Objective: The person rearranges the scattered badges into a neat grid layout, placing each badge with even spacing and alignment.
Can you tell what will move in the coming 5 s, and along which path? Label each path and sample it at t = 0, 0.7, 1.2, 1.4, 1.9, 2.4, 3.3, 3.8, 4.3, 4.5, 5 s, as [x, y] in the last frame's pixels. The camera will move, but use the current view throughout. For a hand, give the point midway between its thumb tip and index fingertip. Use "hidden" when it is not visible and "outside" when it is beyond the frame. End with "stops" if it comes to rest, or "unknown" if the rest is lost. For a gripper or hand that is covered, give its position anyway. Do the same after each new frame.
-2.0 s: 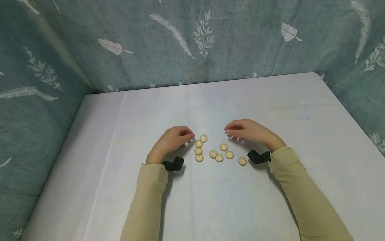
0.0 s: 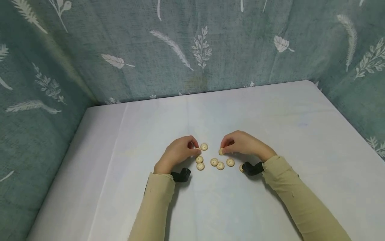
round cream badge: [222, 152] [222, 147] [220, 142] [220, 142] [220, 137] [221, 133] [219, 131] stops
right hand: [217, 150] [216, 145] [215, 140] [215, 140] [213, 137] [215, 132] [214, 131] stops

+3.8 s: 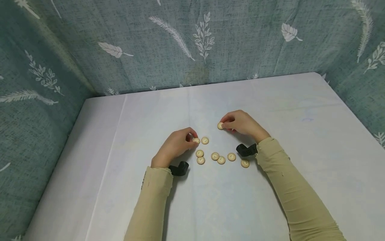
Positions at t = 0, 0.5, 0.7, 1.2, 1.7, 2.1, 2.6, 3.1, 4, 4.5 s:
round cream badge: [221, 126] [221, 126] [219, 126] [218, 126] [215, 127] [211, 123] [206, 116] [203, 111] stops
right hand: [216, 125] [216, 125] [215, 125] [214, 125] [210, 126] [207, 122] [201, 115] [198, 110] stops

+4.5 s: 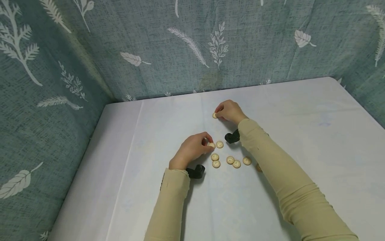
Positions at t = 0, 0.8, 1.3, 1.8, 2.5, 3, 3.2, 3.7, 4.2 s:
right hand: [210, 114] [211, 112] [223, 114] [225, 123] [222, 131] [220, 134] [219, 135] [215, 140] [215, 143]

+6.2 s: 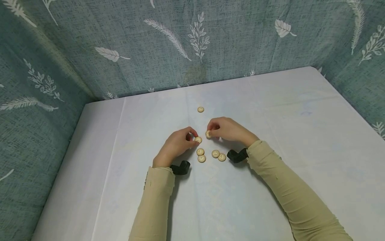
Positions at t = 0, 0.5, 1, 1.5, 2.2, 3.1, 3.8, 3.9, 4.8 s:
round cream badge: [209, 134] [212, 129] [213, 129] [213, 129] [214, 129] [214, 128] [214, 128] [214, 127] [210, 121]
right hand: [203, 133] [207, 129] [209, 129] [209, 128] [209, 128] [210, 127] [210, 127] [210, 126] [206, 120]

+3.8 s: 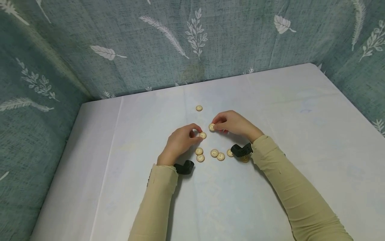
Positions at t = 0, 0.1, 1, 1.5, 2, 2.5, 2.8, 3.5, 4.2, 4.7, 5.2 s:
round cream badge: [212, 127] [213, 126] [208, 120] [205, 119] [200, 120] stops
right hand: [208, 126] [208, 125] [204, 119] [200, 118] [197, 119] [197, 120] [197, 120] [198, 120] [199, 116] [199, 115] [203, 117]

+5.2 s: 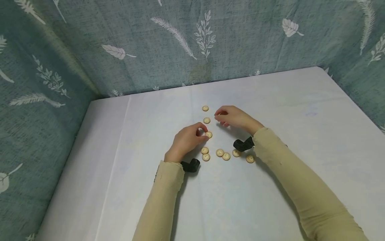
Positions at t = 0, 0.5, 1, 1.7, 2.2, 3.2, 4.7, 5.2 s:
round cream badge: [205, 151] [205, 151] [205, 151] [205, 151] [205, 151] [208, 152] [215, 144] [216, 143]
round cream badge: [206, 157] [206, 157] [206, 157] [206, 157] [206, 157] [208, 159] [216, 156] [216, 156]
right hand: [210, 117] [218, 120] [221, 121] [214, 134] [203, 148] [202, 160] [209, 145] [210, 144]

